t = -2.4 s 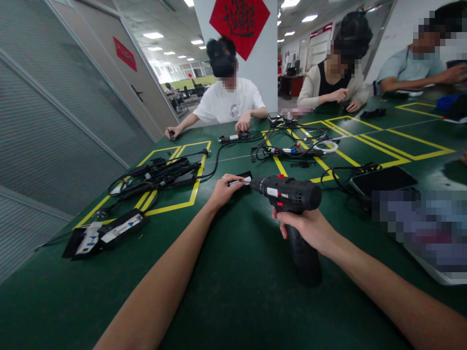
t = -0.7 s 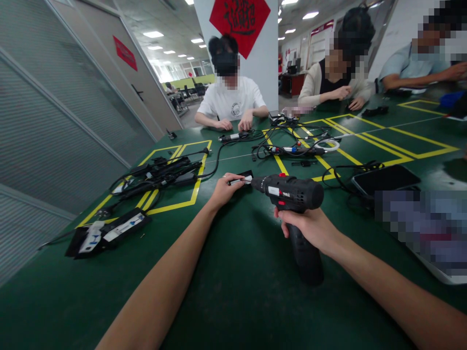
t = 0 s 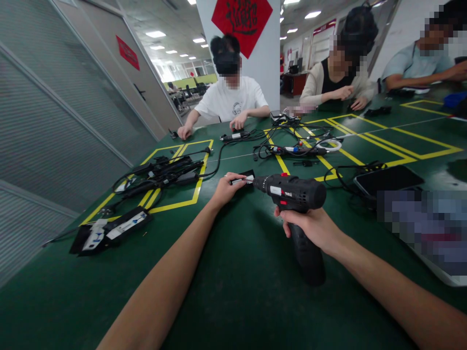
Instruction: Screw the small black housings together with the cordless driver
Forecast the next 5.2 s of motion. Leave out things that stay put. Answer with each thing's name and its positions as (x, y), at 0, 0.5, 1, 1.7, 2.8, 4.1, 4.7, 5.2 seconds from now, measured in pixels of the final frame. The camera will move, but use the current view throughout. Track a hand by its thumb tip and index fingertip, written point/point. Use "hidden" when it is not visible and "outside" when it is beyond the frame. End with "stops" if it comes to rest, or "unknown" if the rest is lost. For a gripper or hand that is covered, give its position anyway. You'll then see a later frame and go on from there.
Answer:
right hand: (280, 214)/(279, 215) (284, 214)/(280, 213) (283, 223)/(279, 221) (282, 220)/(279, 220) (282, 220)/(279, 219) (280, 221)/(278, 226) stops

